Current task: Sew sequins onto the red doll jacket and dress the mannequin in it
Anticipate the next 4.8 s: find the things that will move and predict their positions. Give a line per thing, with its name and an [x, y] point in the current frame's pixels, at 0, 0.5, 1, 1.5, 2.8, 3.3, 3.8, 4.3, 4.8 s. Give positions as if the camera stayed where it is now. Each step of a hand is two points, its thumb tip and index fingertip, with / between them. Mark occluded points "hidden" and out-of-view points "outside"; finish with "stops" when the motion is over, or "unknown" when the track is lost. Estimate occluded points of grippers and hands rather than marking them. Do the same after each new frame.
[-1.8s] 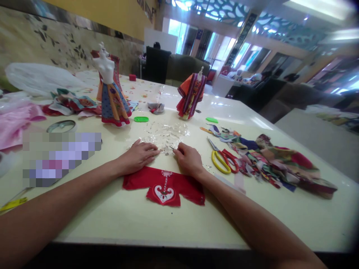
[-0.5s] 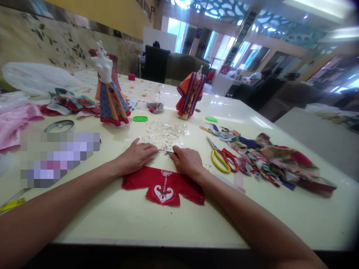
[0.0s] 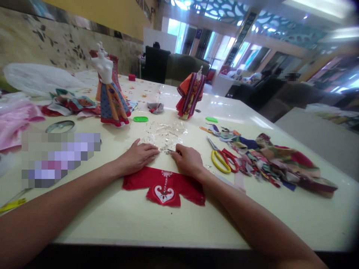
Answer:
small metal thread snips: [172, 152] [172, 150] [172, 152] [172, 152] [175, 156] [172, 171] [170, 174] [169, 176] [169, 177]
left hand: [155, 157]/[161, 154] [155, 157]/[161, 154] [155, 157]/[161, 154] [155, 157]/[161, 154] [154, 156]/[161, 154] [155, 158]/[160, 159] [157, 165]/[159, 169] [159, 174]/[161, 179] [159, 174]/[162, 179]
right hand: [173, 152]/[177, 155] [174, 151]/[178, 155] [173, 152]/[177, 154] [173, 154]/[175, 153] [175, 159]/[179, 161] [175, 174]/[180, 177] [172, 176]/[178, 179] [173, 178]/[178, 181] [175, 179]/[179, 181]

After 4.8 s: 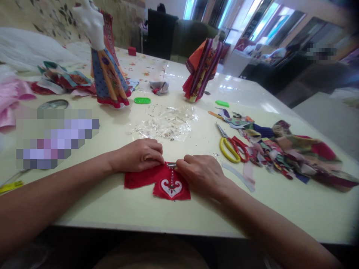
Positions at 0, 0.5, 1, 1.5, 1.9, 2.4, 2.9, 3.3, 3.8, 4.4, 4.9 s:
small metal thread snips: [173, 164] [172, 164] [174, 164] [194, 168] [196, 168] [203, 154] [200, 141] [201, 143] [198, 142] [195, 141] [189, 132]
clear plastic sheet of sequins: [167, 124] [167, 124] [167, 124] [167, 124] [167, 124] [167, 124] [167, 124] [167, 124] [173, 128] [177, 128] [173, 127]
left hand: [161, 162]/[164, 166] [161, 161]/[166, 165] [162, 164]/[167, 169] [160, 162]/[168, 168] [156, 159]/[166, 165] [159, 158]/[165, 161] [156, 130]/[158, 129] [167, 125]/[170, 124] [174, 133]/[174, 134] [173, 134]/[173, 137] [174, 134]/[176, 133]
right hand: [179, 166]/[183, 169] [179, 166]/[182, 169] [179, 166]/[184, 169] [196, 171]/[206, 172] [197, 172]/[207, 173] [206, 156]/[213, 159] [200, 143]/[203, 145] [200, 143]/[203, 145] [198, 144]/[201, 145] [193, 143]/[198, 145] [188, 133]/[192, 134]

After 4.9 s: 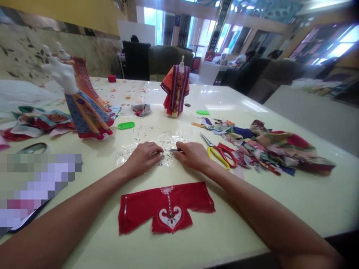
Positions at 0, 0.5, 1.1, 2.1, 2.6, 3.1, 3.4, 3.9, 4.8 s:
small metal thread snips: [176, 150] [176, 151] [178, 145] [169, 138] [168, 139] [169, 139] [169, 137] [177, 139] [176, 168]
clear plastic sheet of sequins: [160, 148] [159, 148] [155, 148] [155, 148] [155, 148] [155, 148] [155, 148] [157, 148] [167, 152]
right hand: [176, 152]/[180, 152] [176, 153]/[179, 152] [179, 146]/[183, 147] [169, 139]/[173, 139] [169, 140]/[172, 140] [170, 139]/[173, 140] [170, 138]/[173, 139] [176, 139]/[180, 141] [178, 173]/[184, 175]

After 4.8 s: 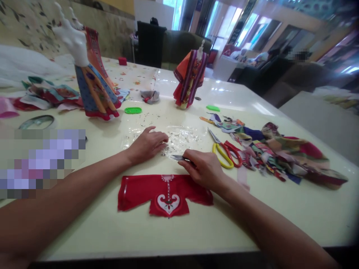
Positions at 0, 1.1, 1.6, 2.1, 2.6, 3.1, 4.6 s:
small metal thread snips: [179, 158] [171, 171] [172, 166] [172, 166] [173, 167] stops
left hand: [166, 144]/[167, 144] [158, 162]/[156, 164] [162, 167]/[161, 171] [160, 166]/[159, 171] [159, 165]/[159, 172] [160, 166]/[159, 172] [163, 166]/[161, 174]
right hand: [181, 162]/[187, 165] [172, 176]/[179, 176] [175, 172]/[180, 173] [175, 172]/[181, 174] [175, 172]/[182, 175] stops

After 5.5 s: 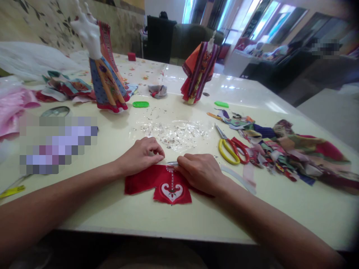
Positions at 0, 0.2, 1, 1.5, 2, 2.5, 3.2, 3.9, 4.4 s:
small metal thread snips: [174, 164] [173, 166] [171, 167] [179, 161] [193, 171] [196, 165] [191, 166] [194, 146] [196, 144]
left hand: [164, 157]/[163, 159] [163, 157]/[162, 160] [165, 163]/[164, 164] [166, 163]/[165, 164] [166, 161]/[165, 164] [166, 162]/[164, 164] [164, 160]/[163, 162] [170, 183]/[188, 165] [167, 171]/[184, 162]
right hand: [176, 166]/[183, 168] [175, 168]/[183, 169] [180, 168]/[180, 169] [185, 162]/[188, 164] [194, 172]/[204, 173] [199, 169]/[209, 169] [193, 170]/[201, 169] [198, 148]/[204, 153] [199, 146]/[205, 150]

